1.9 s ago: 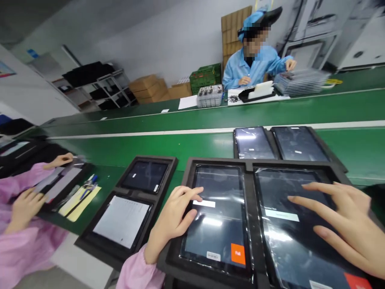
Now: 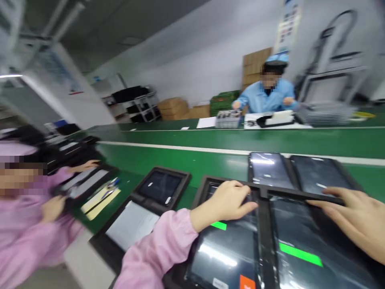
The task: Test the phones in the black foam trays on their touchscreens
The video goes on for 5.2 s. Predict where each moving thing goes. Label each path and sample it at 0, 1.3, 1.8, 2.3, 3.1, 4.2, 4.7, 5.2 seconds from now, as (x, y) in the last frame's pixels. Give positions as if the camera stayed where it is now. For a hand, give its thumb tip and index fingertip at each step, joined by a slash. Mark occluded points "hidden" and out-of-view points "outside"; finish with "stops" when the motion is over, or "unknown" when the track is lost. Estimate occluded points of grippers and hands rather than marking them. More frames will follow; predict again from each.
left hand: (258, 207)/(250, 197) (256, 180)/(253, 190) (242, 186)/(246, 184) (244, 196)/(247, 185) (252, 212)/(251, 194) (241, 234)/(257, 189) (211, 205)/(224, 171) (235, 215)/(243, 190)
right hand: (325, 211)/(308, 208) (332, 196)/(335, 209) unknown

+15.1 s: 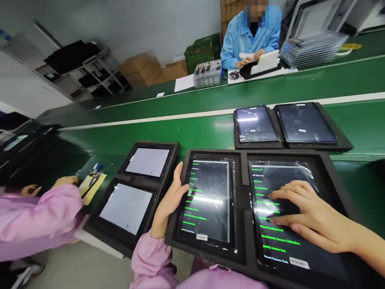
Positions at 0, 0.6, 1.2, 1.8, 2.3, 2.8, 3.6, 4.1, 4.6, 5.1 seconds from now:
right hand: (290, 225)/(270, 221) (312, 206)/(287, 205) (299, 205)/(280, 205) (304, 160)/(290, 161) unknown

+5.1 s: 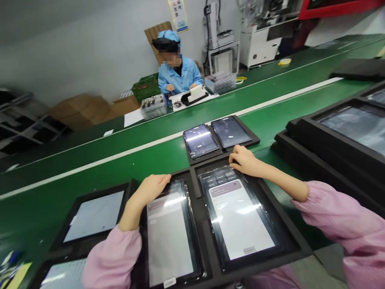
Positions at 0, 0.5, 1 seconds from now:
left hand: (172, 176)/(169, 188) (193, 199)/(176, 187) (195, 194)/(181, 187)
right hand: (232, 168)/(231, 165) (262, 189)/(252, 184) (264, 189)/(250, 178)

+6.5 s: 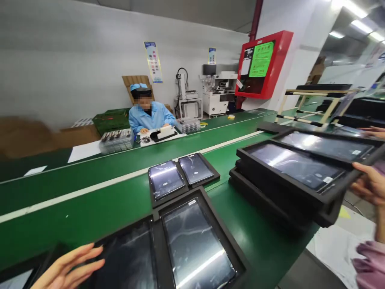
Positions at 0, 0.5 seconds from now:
black foam tray with two tablets: (240, 173) (253, 161)

